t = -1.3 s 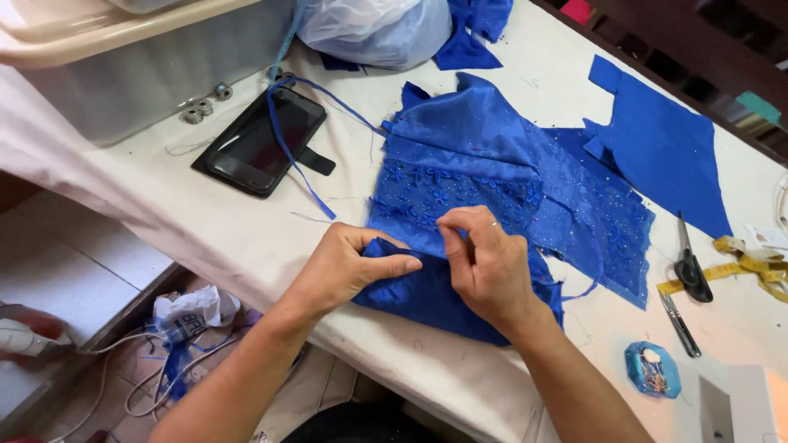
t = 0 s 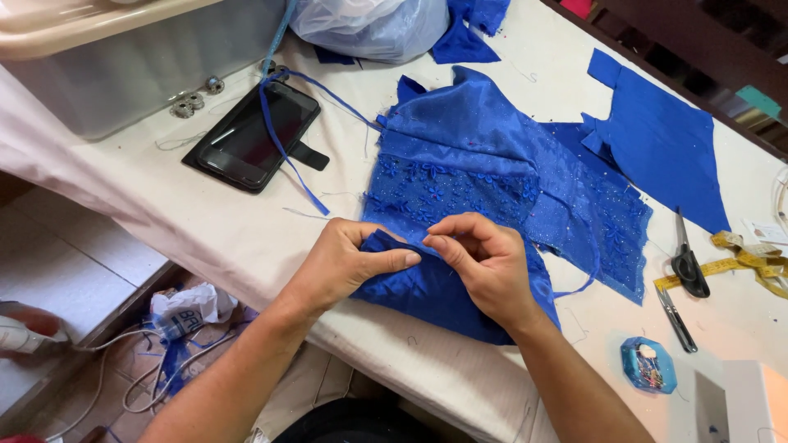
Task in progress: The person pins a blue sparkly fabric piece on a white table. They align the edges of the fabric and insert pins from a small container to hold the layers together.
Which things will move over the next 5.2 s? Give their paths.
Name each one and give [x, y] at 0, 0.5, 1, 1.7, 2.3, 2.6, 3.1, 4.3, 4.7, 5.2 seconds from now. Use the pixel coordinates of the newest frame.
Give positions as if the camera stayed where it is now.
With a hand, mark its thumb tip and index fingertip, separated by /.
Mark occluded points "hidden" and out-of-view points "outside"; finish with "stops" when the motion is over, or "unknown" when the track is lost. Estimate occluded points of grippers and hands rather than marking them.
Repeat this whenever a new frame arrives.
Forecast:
blue sparkly satin bodice piece: [453, 201] [455, 202] [463, 213] [428, 202] [470, 216] [469, 205] [462, 199] stops
ball-head sewing pin: hidden hidden hidden hidden hidden [581, 294] [424, 202] [411, 224] [406, 228] [403, 224]
left hand: [417, 260]/[411, 248] [420, 259]/[416, 248] [383, 254]/[383, 246] [322, 242]/[323, 229] [384, 250]/[383, 239] [406, 245]/[396, 254] [401, 245]/[403, 231] [400, 241]/[400, 226] [397, 237]/[399, 224] [398, 232]/[399, 220]
right hand: [432, 239]/[430, 233] [417, 269]/[424, 237] [504, 258]/[506, 216] [670, 365]/[654, 365] [719, 326]/[726, 305] [589, 302]/[603, 275] [423, 200]/[420, 185] [422, 199]/[418, 200] [410, 208]/[406, 210] [412, 212]/[411, 208]

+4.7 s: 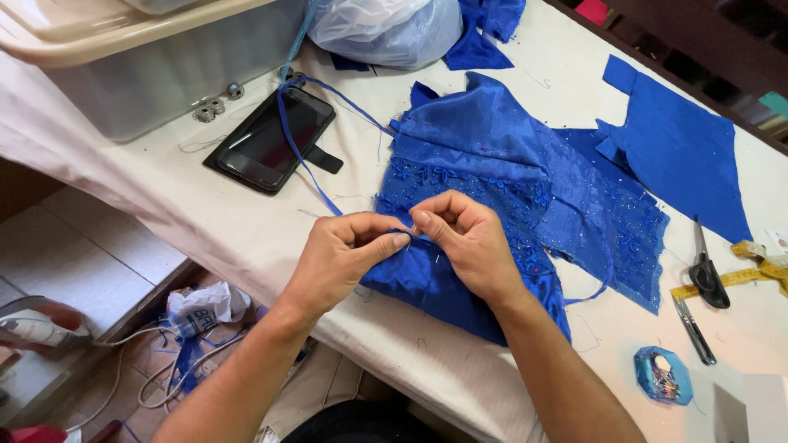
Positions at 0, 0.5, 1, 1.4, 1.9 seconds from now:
blue sparkly satin bodice piece: [470, 197] [470, 198] [474, 199] [471, 211] [461, 239]
left hand: [404, 239]/[406, 226] [405, 234]/[406, 222] [402, 233]/[405, 223] [398, 284]/[407, 277] [397, 200]/[379, 167]
right hand: [417, 211]/[413, 212] [418, 214]/[417, 210] [414, 216]/[412, 213] [502, 348]/[490, 288] [565, 284]/[570, 283]

